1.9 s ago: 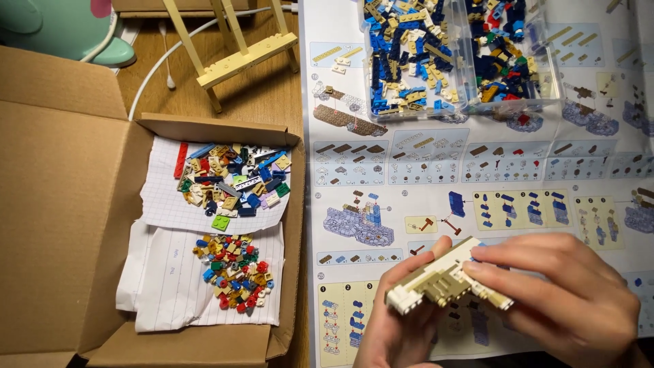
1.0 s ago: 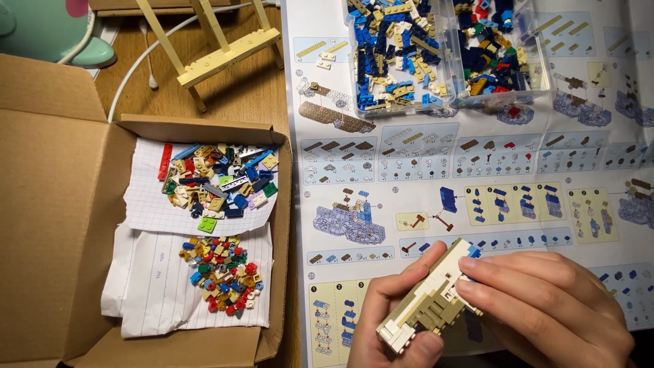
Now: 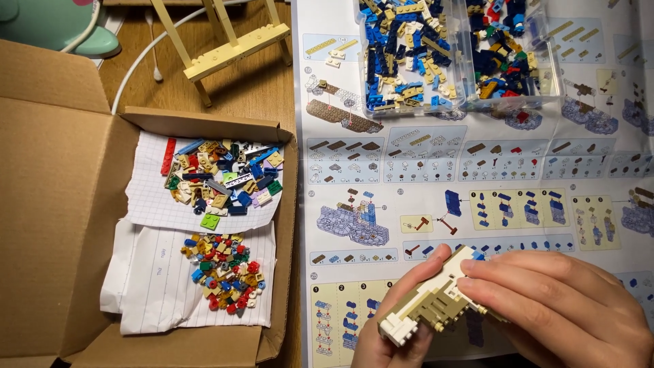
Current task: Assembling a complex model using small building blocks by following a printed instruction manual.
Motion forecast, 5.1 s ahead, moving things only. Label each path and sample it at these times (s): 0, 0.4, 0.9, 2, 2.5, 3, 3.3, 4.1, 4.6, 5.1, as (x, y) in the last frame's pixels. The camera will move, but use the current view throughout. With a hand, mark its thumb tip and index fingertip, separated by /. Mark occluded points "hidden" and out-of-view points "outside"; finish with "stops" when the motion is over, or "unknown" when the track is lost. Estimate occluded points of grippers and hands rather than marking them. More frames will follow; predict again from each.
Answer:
partly built block model: (431, 296) (429, 296) (431, 266) (431, 257) (408, 233) (407, 229) (424, 241) (424, 264) (444, 251) (454, 225)
left hand: (431, 322)/(444, 259) (428, 320)/(438, 262) (429, 309)/(417, 244) (430, 309)/(424, 256) (429, 349)/(399, 234) (429, 354)/(398, 237) (383, 302)/(412, 241) (389, 270)/(406, 231) (412, 288)/(423, 241) (474, 367)/(474, 290)
right hand: (488, 310)/(457, 282) (478, 314)/(454, 282) (463, 268)/(455, 253) (467, 282)/(462, 279) (432, 255)/(430, 243) (433, 252)/(430, 242) (464, 228)/(455, 257) (435, 294)/(458, 223) (460, 278)/(479, 207) (474, 246)/(486, 189)

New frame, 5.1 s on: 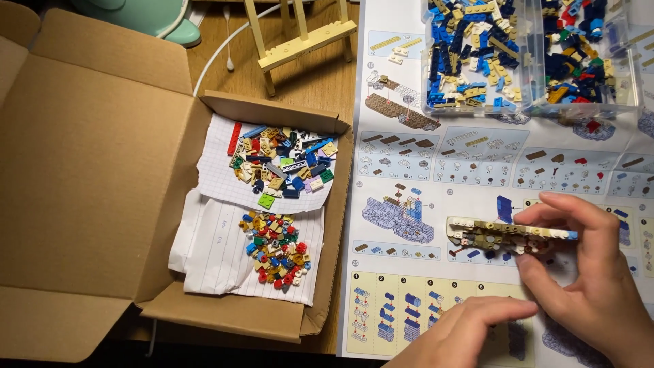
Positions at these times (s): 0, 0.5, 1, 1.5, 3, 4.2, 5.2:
partly built block model: (506, 237) (565, 213) (631, 221) stops
left hand: outside/(532, 304) (463, 354)/(437, 284) (444, 334)/(401, 282) (472, 306)/(438, 248) (463, 259)/(453, 236) (463, 260)/(458, 235) (516, 304)/(495, 310)
right hand: (528, 261)/(549, 202) (576, 241)/(590, 200) (653, 218)/outside (603, 98)/(574, 69) (504, 97)/(471, 90) (573, 24)/(554, 3) outside/(443, 4)

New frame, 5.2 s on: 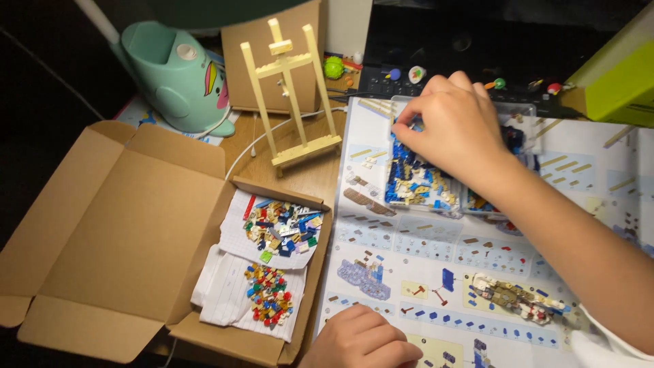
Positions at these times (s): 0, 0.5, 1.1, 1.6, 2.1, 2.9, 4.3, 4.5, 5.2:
small dark tan plate: (396, 123) (416, 119) (369, 264) stops
small light blue brick: hidden hidden hidden hidden hidden hidden (390, 200) (390, 202) (392, 221)
left hand: (419, 349)/(409, 353) outside (374, 366)/(373, 366) (395, 339)/(393, 333) (417, 325)/(413, 317) outside/(371, 336) (431, 275)/(383, 209) (432, 273)/(382, 206) (399, 277)/(369, 225)
right hand: (397, 127)/(401, 128) (422, 121)/(424, 117) (371, 266)/(378, 269) (409, 253)/(403, 254) (458, 203)/(449, 202) (420, 209)/(405, 196) (394, 207)/(389, 203) (391, 208)/(390, 205) (394, 231)/(398, 223)

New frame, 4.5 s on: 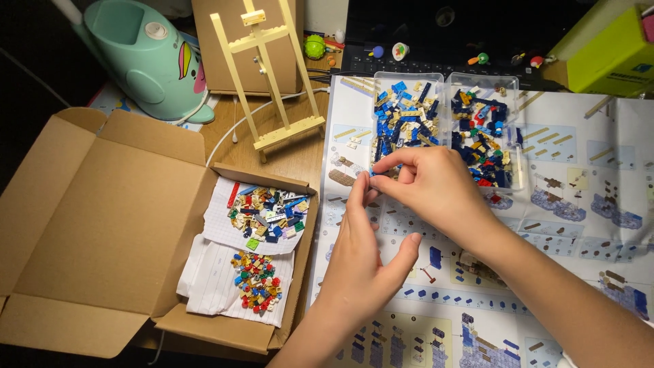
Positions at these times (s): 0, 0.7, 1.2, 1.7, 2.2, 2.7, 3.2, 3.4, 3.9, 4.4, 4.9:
small light blue brick: (372, 174) (375, 192) (380, 242) (372, 241) (366, 241) stops
small dark tan brick: hidden hidden hidden hidden hidden hidden hidden (398, 167) (387, 237) (379, 228) (384, 228)
left hand: (414, 239)/(364, 177) (381, 243)/(350, 196) (373, 355)/(370, 326) (360, 350)/(347, 344) (368, 336)/(357, 317) (386, 296)/(378, 274) (377, 306)/(372, 285) (376, 308)/(372, 288) (366, 351)/(352, 331) (366, 348)/(350, 330) (418, 289)/(406, 268)
right hand: (373, 180)/(372, 177) (376, 202)/(380, 193) (387, 251)/(384, 242) (376, 251)/(378, 240) (370, 249)/(373, 238) (421, 183)/(408, 178) (411, 170)/(407, 169) (409, 168)/(408, 166) (398, 239)/(397, 240) (387, 228)/(383, 225) (445, 198)/(441, 192)

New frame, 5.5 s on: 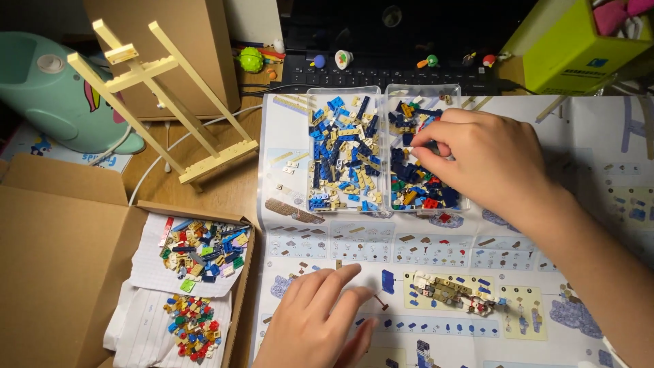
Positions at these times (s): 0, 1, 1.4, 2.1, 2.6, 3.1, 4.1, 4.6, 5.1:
tiny white brick: (410, 150) (371, 245) (346, 271) (352, 273) (352, 273) (352, 273) (352, 273) hidden hidden
small cream brick: hidden hidden hidden hidden hidden (322, 176) (338, 290) (334, 286) (342, 294)
left hand: (372, 314)/(366, 295) outside outside/(305, 363) (339, 303)/(336, 287) (334, 296)/(334, 279) (323, 359)/(324, 355) outside outside (345, 319)/(340, 307)
right hand: (424, 147)/(419, 151) (373, 247)/(372, 239) (347, 273)/(355, 274) (402, 181)/(396, 177) (348, 166)/(349, 163) (343, 166)/(346, 169) (354, 283)/(360, 287) (347, 271)/(357, 274) (395, 214)/(388, 212)

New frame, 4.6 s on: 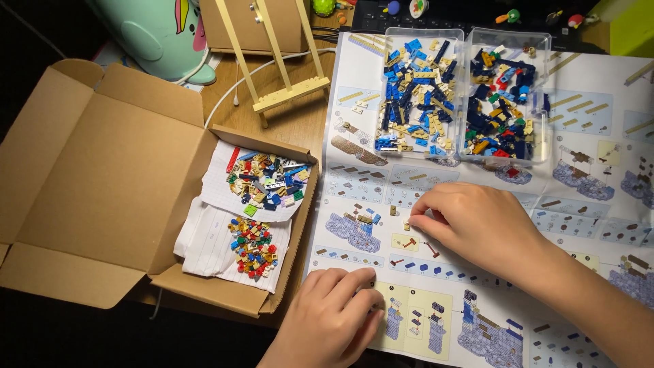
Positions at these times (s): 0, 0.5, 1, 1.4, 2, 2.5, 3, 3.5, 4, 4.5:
small cream brick: (407, 226) (419, 231) hidden hidden hidden hidden hidden hidden hidden hidden
left hand: (381, 308)/(373, 304) (421, 254)/(416, 243) (438, 219)/(426, 214) (432, 221)/(424, 213) (429, 219)/(425, 212) (429, 222)/(426, 212) (430, 215)/(429, 207) (430, 205)/(427, 205) (430, 205)/(425, 204) (433, 203)/(428, 201)
right hand: (414, 219)/(420, 225) (481, 160)/(473, 159) (502, 96)/(488, 92) (532, 89)/(520, 81) (560, 80)/(549, 72) (612, 43)/(575, 56) (588, 58)/(558, 68) (597, 71)/(541, 87) (567, 91)/(503, 107) (573, 89)/(508, 100)

